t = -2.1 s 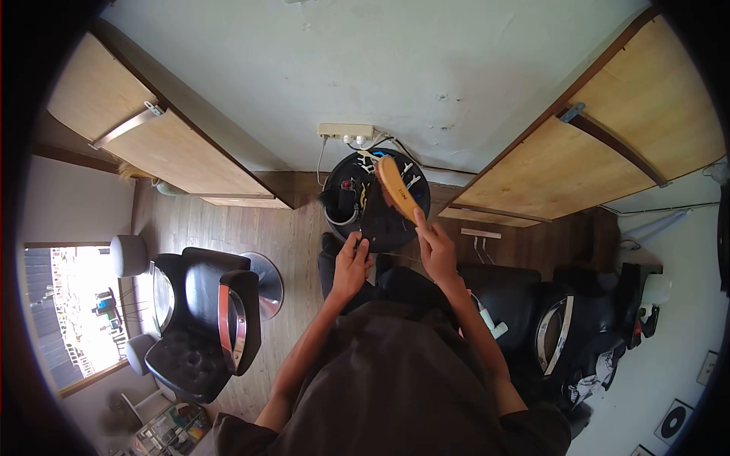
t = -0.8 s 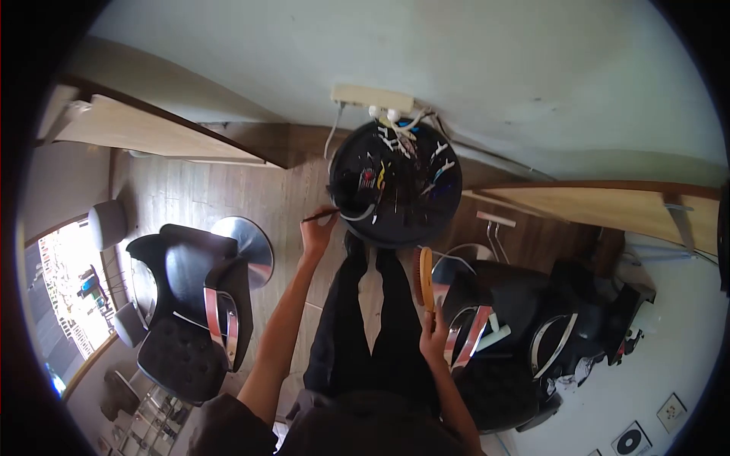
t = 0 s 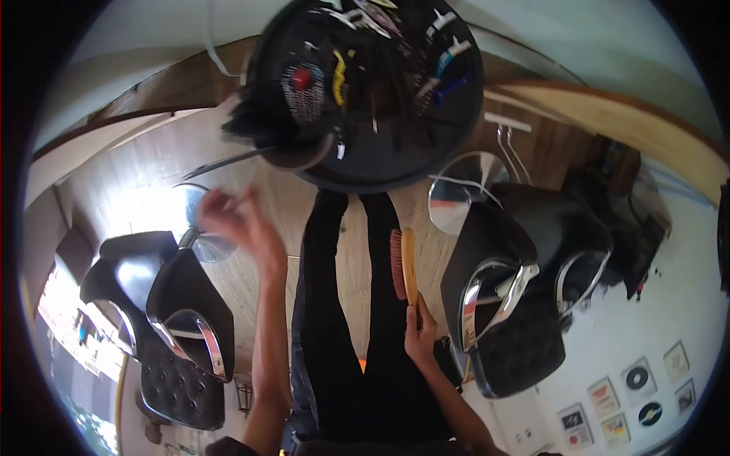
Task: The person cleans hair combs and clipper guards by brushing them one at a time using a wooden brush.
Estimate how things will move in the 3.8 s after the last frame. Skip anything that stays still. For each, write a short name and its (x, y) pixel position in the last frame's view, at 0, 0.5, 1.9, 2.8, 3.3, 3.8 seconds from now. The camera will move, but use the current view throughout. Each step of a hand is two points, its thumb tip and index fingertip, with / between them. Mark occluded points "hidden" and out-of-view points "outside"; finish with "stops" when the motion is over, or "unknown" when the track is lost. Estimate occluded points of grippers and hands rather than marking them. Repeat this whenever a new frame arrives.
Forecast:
wooden brush with reddish bristles: (405, 266) (421, 262) (471, 192) (475, 186) (464, 192) (469, 193)
wide black comb: hidden (398, 109) (399, 128) (449, 194) (441, 206) (445, 206)
left hand: (241, 186)/(216, 190) (263, 319)/(246, 308) (396, 187)/(396, 180) (406, 132)/(385, 124) (394, 134)/(375, 130) (396, 175)/(397, 172)
right hand: (410, 309)/(420, 291) (429, 303)/(435, 287) (445, 237)/(448, 228) (430, 239)/(448, 227) stops

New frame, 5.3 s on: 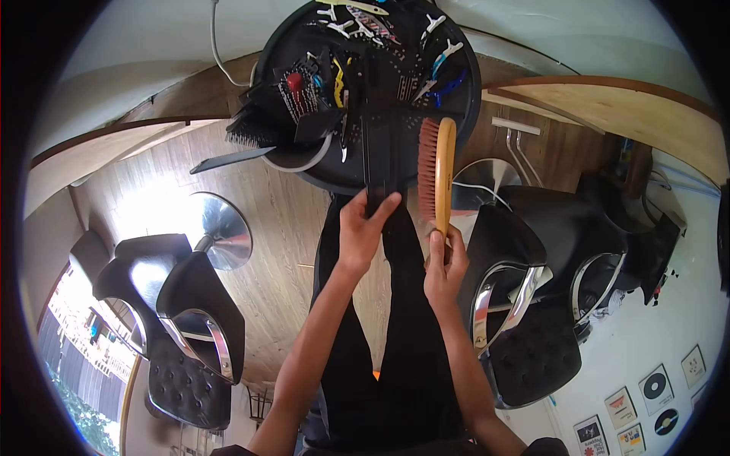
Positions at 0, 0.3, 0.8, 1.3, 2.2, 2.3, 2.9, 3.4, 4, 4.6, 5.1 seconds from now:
wooden brush with reddish bristles: (439, 174) (427, 204) (428, 162) (428, 206) (437, 195) (438, 209) (444, 145) (450, 222) (447, 148) (440, 181) (449, 129)
wide black comb: (379, 160) (381, 152) (389, 170) (380, 153) (392, 139) (388, 135) (397, 149) (384, 123) (402, 153) (383, 132) (396, 153)
slim black comb: (399, 169) (400, 163) (405, 186) (403, 170) (416, 159) (414, 152) (422, 164) (414, 139) (425, 170) (413, 148) (421, 169)
left hand: (397, 197)/(397, 196) (394, 194)/(398, 191) (400, 211)/(399, 213) (397, 182)/(401, 181) (413, 175)/(414, 174) (413, 171)/(415, 172) (420, 182)/(420, 183) (412, 159)/(414, 162) (422, 188)/(423, 187) (413, 167)/(414, 166) (418, 189)/(418, 187)
right hand: (430, 235)/(434, 225) (431, 263)/(445, 234) (426, 226)/(444, 198) (426, 264)/(442, 239) (441, 258)/(456, 231) (442, 268)/(456, 244) (445, 216)/(461, 186) (448, 277)/(463, 255) (449, 217)/(463, 189) (442, 241)/(456, 216) (452, 198)/(466, 169)

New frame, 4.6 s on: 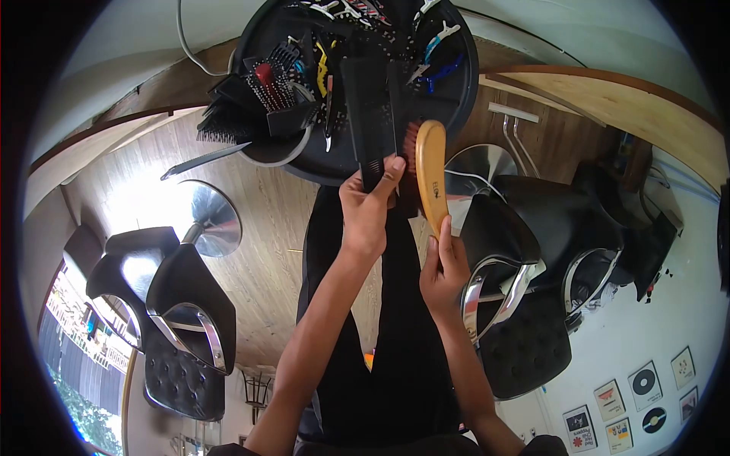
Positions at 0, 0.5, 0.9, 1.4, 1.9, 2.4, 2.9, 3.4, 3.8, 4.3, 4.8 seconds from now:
wooden brush with reddish bristles: (430, 176) (441, 120) (439, 179) (440, 131) (431, 176) (445, 142) (443, 162) (433, 185) (438, 178) (442, 135) (439, 146)
wide black comb: (367, 123) (381, 146) (374, 109) (380, 139) (371, 105) (373, 123) (379, 112) (371, 103) (382, 121) (369, 128) (382, 137)
slim black comb: (400, 140) (409, 163) (408, 129) (410, 160) (406, 126) (408, 142) (416, 133) (410, 124) (416, 140) (406, 149) (414, 156)
left hand: (400, 162)/(401, 160) (405, 185)/(405, 182) (404, 145)/(404, 146) (408, 179)/(407, 177) (401, 146)/(401, 145) (403, 160)/(403, 158) (410, 152)/(409, 149) (406, 145)/(405, 142) (413, 162)/(413, 159) (404, 166)/(402, 165) (410, 174)/(409, 172)
right hand: (430, 240)/(446, 215) (442, 194)/(459, 165) (434, 242)/(450, 218) (438, 198)/(458, 170) (429, 242)/(445, 215) (444, 212)/(461, 183) (436, 227)/(456, 200) (434, 249)/(449, 223) (435, 242)/(453, 216) (441, 200)/(462, 174) (439, 212)/(456, 184)

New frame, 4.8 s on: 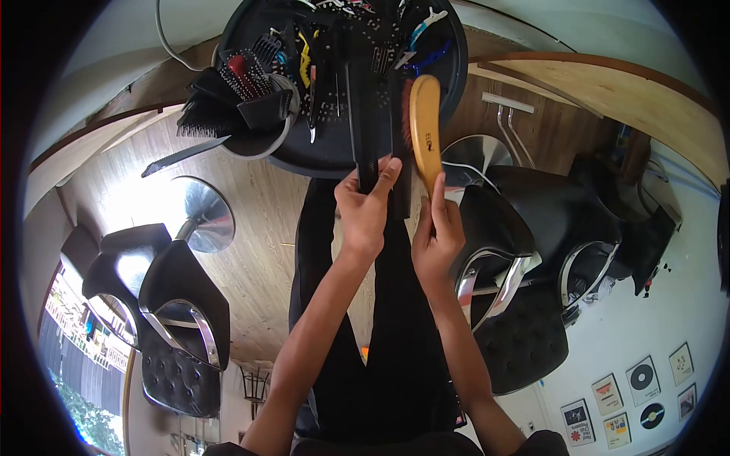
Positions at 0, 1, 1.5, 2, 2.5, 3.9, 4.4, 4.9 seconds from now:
wooden brush with reddish bristles: (424, 133) (425, 144) (420, 185) (432, 123) (433, 156) (376, 181) (453, 152) (426, 120)
wide black comb: (364, 125) (376, 129) (354, 91) (381, 125) (382, 88) (383, 232) (364, 130) (361, 104)
slim black comb: (398, 145) (400, 148) (390, 108) (406, 144) (410, 106) hidden (406, 155) (403, 134)
left hand: (393, 163)/(393, 161) (396, 167)/(394, 165) (389, 130)/(385, 127) (401, 163)/(400, 159) (404, 124)/(401, 121) (389, 186)/(398, 184) (401, 169)/(399, 171) (399, 147)/(395, 147)
right hand: (425, 203)/(442, 173) (426, 209)/(443, 181) (428, 244)/(437, 219) (434, 189)/(451, 162) (432, 221)/(444, 194) (445, 195)/(460, 172) (449, 227)/(462, 197) (434, 196)/(447, 165)

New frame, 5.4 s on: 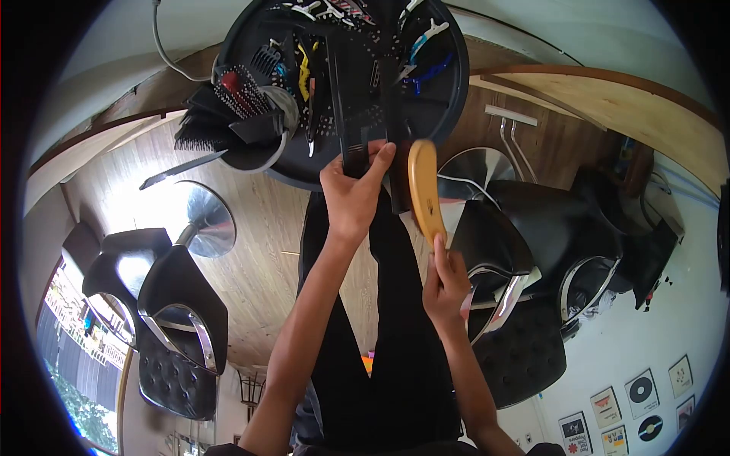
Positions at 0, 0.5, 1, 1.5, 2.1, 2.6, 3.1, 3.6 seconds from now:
wooden brush with reddish bristles: (424, 193) (425, 134) (435, 171) (429, 168) (428, 145) (408, 145) (416, 156) (424, 177)
wide black comb: (350, 105) (364, 142) (364, 120) (359, 125) (361, 128) (354, 127) (356, 118) (369, 116)
slim black comb: (395, 135) (400, 167) (404, 153) (400, 156) (398, 159) (390, 159) (392, 150) (397, 145)
left hand: (387, 148)/(385, 150) (395, 186)/(393, 185) (400, 171)/(396, 169) (396, 171)/(392, 171) (393, 175)/(388, 178) (385, 172)/(381, 170) (386, 161)/(382, 160) (395, 157)/(389, 158)
right hand: (432, 258)/(436, 234) (430, 212)/(440, 181) (438, 242)/(446, 215) (436, 243)/(443, 216) (433, 221)/(441, 192) (423, 220)/(429, 192) (427, 229)/(430, 202) (426, 247)/(432, 219)

